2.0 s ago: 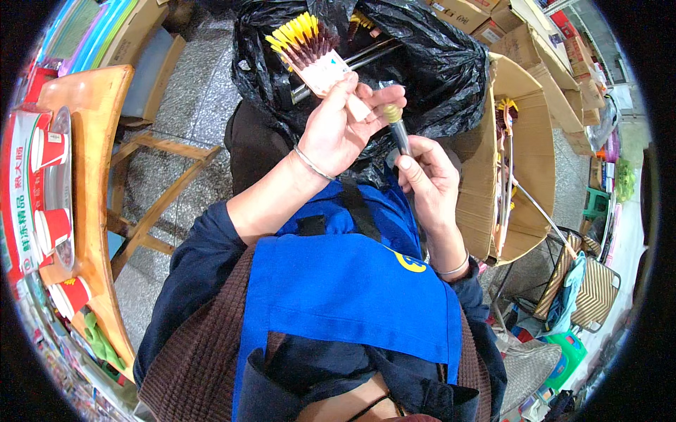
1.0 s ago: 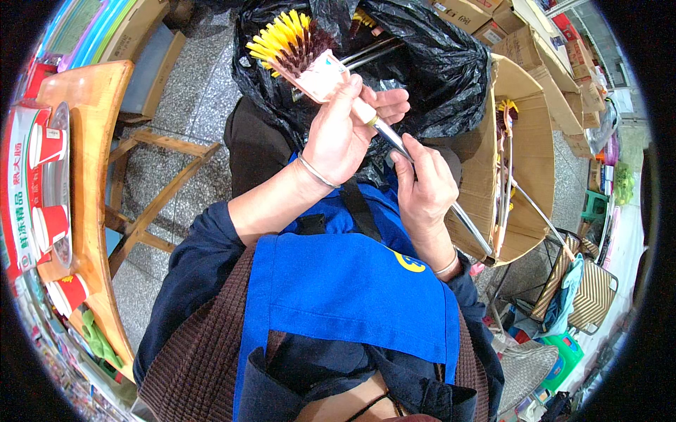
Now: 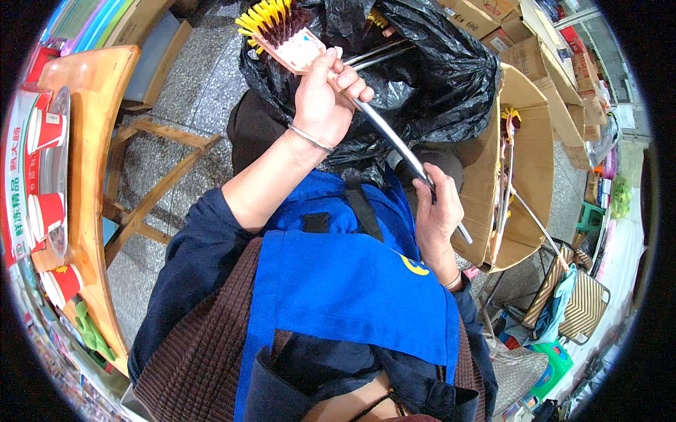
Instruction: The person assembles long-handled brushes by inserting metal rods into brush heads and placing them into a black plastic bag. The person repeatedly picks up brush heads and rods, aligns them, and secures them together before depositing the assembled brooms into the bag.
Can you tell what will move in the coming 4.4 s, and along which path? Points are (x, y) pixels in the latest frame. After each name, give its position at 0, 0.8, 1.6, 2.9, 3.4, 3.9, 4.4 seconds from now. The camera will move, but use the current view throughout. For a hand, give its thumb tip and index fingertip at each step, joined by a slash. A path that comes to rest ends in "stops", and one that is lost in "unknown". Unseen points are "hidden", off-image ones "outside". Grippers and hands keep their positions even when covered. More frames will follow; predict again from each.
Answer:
pink brush head with yellow and maroon bristles: (287, 40) (286, 37) (232, 33) (270, 29) (266, 28) (271, 34) (276, 31)
shiny metal rod: (408, 156) (404, 158) (375, 132) (368, 145) (385, 133) (380, 144) (368, 148)
left hand: (328, 47)/(335, 67) (328, 49)/(336, 70) (272, 31)/(275, 47) (305, 44)/(308, 59) (292, 32)/(309, 52) (307, 45)/(314, 61) (310, 47)/(315, 67)
right hand: (419, 182)/(428, 166) (412, 180)/(420, 164) (430, 201)/(440, 182) (420, 220)/(406, 223) (430, 205)/(441, 192) (424, 211)/(427, 205) (411, 218)/(400, 225)

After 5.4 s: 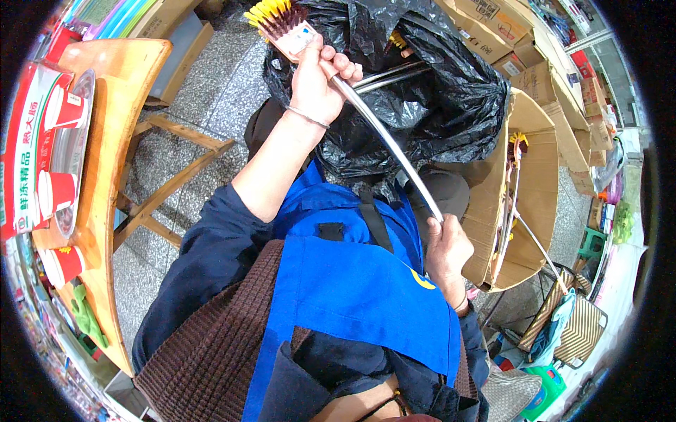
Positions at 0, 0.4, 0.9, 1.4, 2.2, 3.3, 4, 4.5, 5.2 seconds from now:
pink brush head with yellow and maroon bristles: (287, 31) (297, 31) (301, 33) (273, 12) (210, 76) (216, 69) (217, 70) (204, 81) (203, 88)
shiny metal rod: (393, 146) (383, 158) (380, 163) (372, 135) (279, 165) (254, 160) (272, 157) (283, 157) (288, 158)
pink brush head with yellow and maroon bristles: hidden hidden hidden hidden (365, 210) hidden hidden (411, 169) (397, 107)
left hand: (314, 36)/(326, 58) (329, 43)/(330, 64) (330, 44)/(329, 64) (343, 60)/(347, 81) (248, 117)/(250, 111) (238, 114)/(238, 115) (253, 115)/(254, 112) (255, 117)/(260, 111) (257, 117)/(261, 111)
right hand: (429, 221)/(440, 221) (413, 234)/(418, 241) (412, 239)/(410, 258) (410, 194)/(404, 206) (336, 223)/(334, 225) (355, 222)/(354, 222) (349, 200)/(347, 200) (399, 184)/(396, 184) (439, 103)/(438, 95)

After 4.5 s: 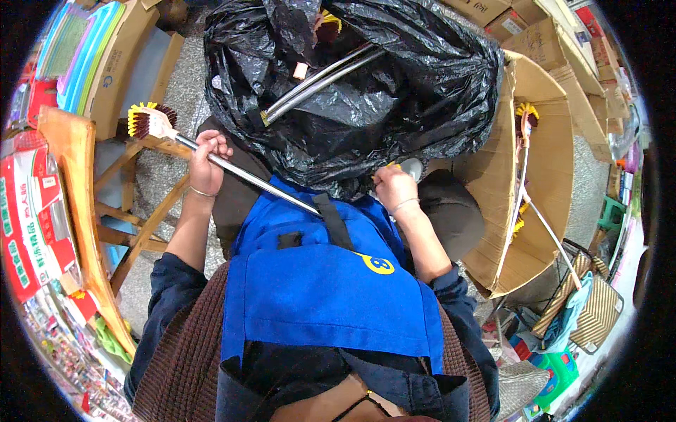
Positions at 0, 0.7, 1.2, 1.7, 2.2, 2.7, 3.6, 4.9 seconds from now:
pink brush head with yellow and maroon bristles: (152, 121) (153, 128) (152, 135) (153, 134) (154, 132) (155, 130) (157, 132) outside
shiny metal rod: (247, 175) (249, 178) (249, 185) (247, 184) (252, 184) (250, 185) (252, 183) outside
pink brush head with yellow and maroon bristles: (393, 165) (355, 104) (378, 57) (358, 62) (346, 79) (350, 81) (350, 81) (312, 103)
left hand: (211, 141)/(215, 133) (211, 142)/(214, 135) (205, 146)/(208, 140) (205, 145)/(208, 140) (207, 145)/(211, 139) (206, 146)/(209, 140) (207, 144)/(212, 138) outside
right hand: (381, 181)/(379, 182) (408, 92)/(407, 80) (418, 84)/(418, 72) (366, 88)/(367, 44) (379, 94)/(360, 79) (389, 37)/(379, 31) (363, 57)/(364, 37) (340, 82)/(350, 86)

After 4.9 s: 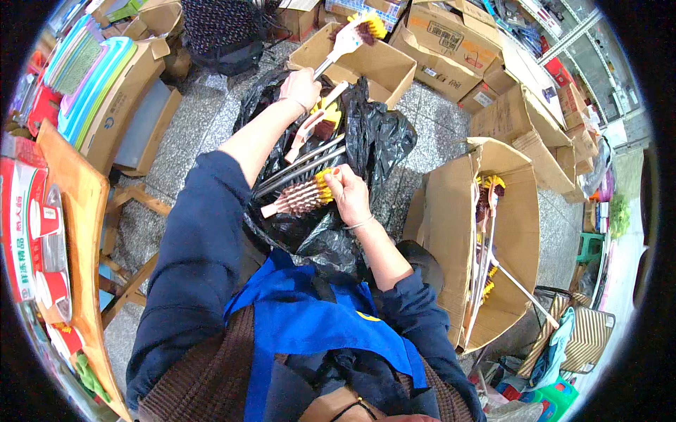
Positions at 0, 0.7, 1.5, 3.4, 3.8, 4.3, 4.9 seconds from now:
pink brush head with yellow and maroon bristles: (354, 34) (386, 16) (359, 5) hidden (300, 99) (244, 92) (304, 95)
shiny metal rod: (315, 74) (299, 96) (286, 89) (329, 290) (291, 107) (248, 192) (266, 192)
black plastic bag: (322, 164) (318, 154) (351, 129) (304, 265) (425, 233) (467, 274) (465, 289)
light blue plastic stool: hidden (282, 233) (282, 233) (282, 233) (282, 233) (321, 158) (338, 178)
left hand: (316, 84)/(311, 80) (315, 94)/(302, 94) (301, 90)/(285, 93) (439, 308)/(442, 277) (318, 137)/(326, 118) (257, 137)/(258, 141) (299, 134)/(299, 140)
right hand: (326, 177)/(334, 180) (390, 130)/(399, 130) (486, 67)/(489, 57) (384, 277)/(398, 248) (520, 268)/(524, 248) (550, 334)/(553, 315) (546, 352)/(550, 335)

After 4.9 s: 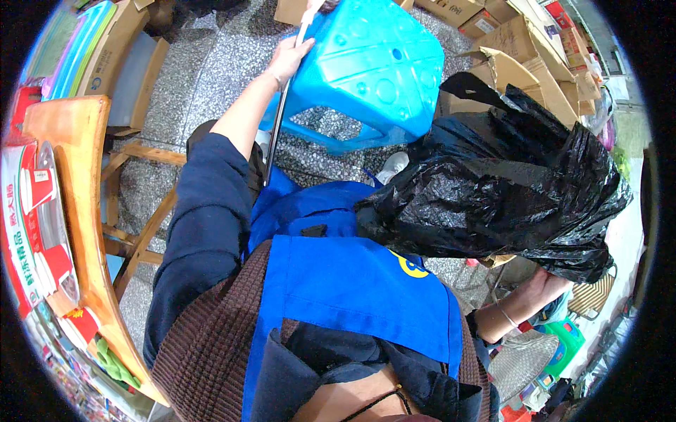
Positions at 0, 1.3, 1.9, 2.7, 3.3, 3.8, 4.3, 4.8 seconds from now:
pink brush head with yellow and maroon bristles: (315, 4) (326, 12) (160, 27) (201, 36) (172, 46) (210, 37) (183, 55) (200, 72)
shiny metal rod: (281, 103) (283, 58) (195, 160) (219, 174) (211, 164) (214, 176) (206, 192) (205, 190)
small pink handle end cap: hidden hidden (497, 46) (378, 47) hidden hidden hidden (573, 144)
black plastic bag: (496, 190) (492, 177) (323, 84) (288, 102) (424, 92) (454, 122) (395, 135) (358, 136)
light blue plastic stool: (359, 79) (302, 113) (347, 70) stops
left hand: (312, 41)/(312, 48) (284, 63)/(287, 60) (190, 81)/(190, 83) (227, 109)/(226, 104) (210, 96)/(208, 95) (240, 100)/(233, 96) (204, 110)/(210, 95) (203, 85)/(204, 59)
right hand: (578, 259)/(578, 245) (576, 206)/(572, 186) (455, 40)/(455, 45) (348, 51)/(356, 51) (595, 123)/(587, 116) (631, 189)/(630, 165) (588, 137)/(589, 113) (535, 111)/(536, 98)

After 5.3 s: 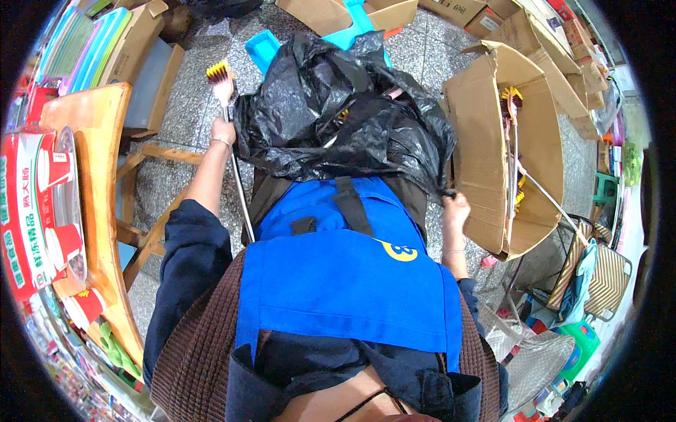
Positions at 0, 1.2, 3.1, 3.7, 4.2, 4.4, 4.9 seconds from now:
pink brush head with yellow and maroon bristles: (221, 80) (351, 3) hidden hidden hidden hidden outside
shiny metal rod: (237, 174) (287, 126) (330, 86) (329, 87) (340, 96) (339, 99) (313, 101)
small pink handle end cap: hidden hidden (397, 170) (398, 171) (410, 182) (404, 189) (381, 201)
left hand: (231, 124)/(229, 124) (344, 49)/(330, 62) unknown
right hand: (445, 197)/(450, 191) (452, 164)/(460, 169) (385, 178)/(391, 166) (389, 177)/(400, 164) (399, 189)/(408, 176) (398, 194)/(391, 195) (383, 196)/(375, 224)

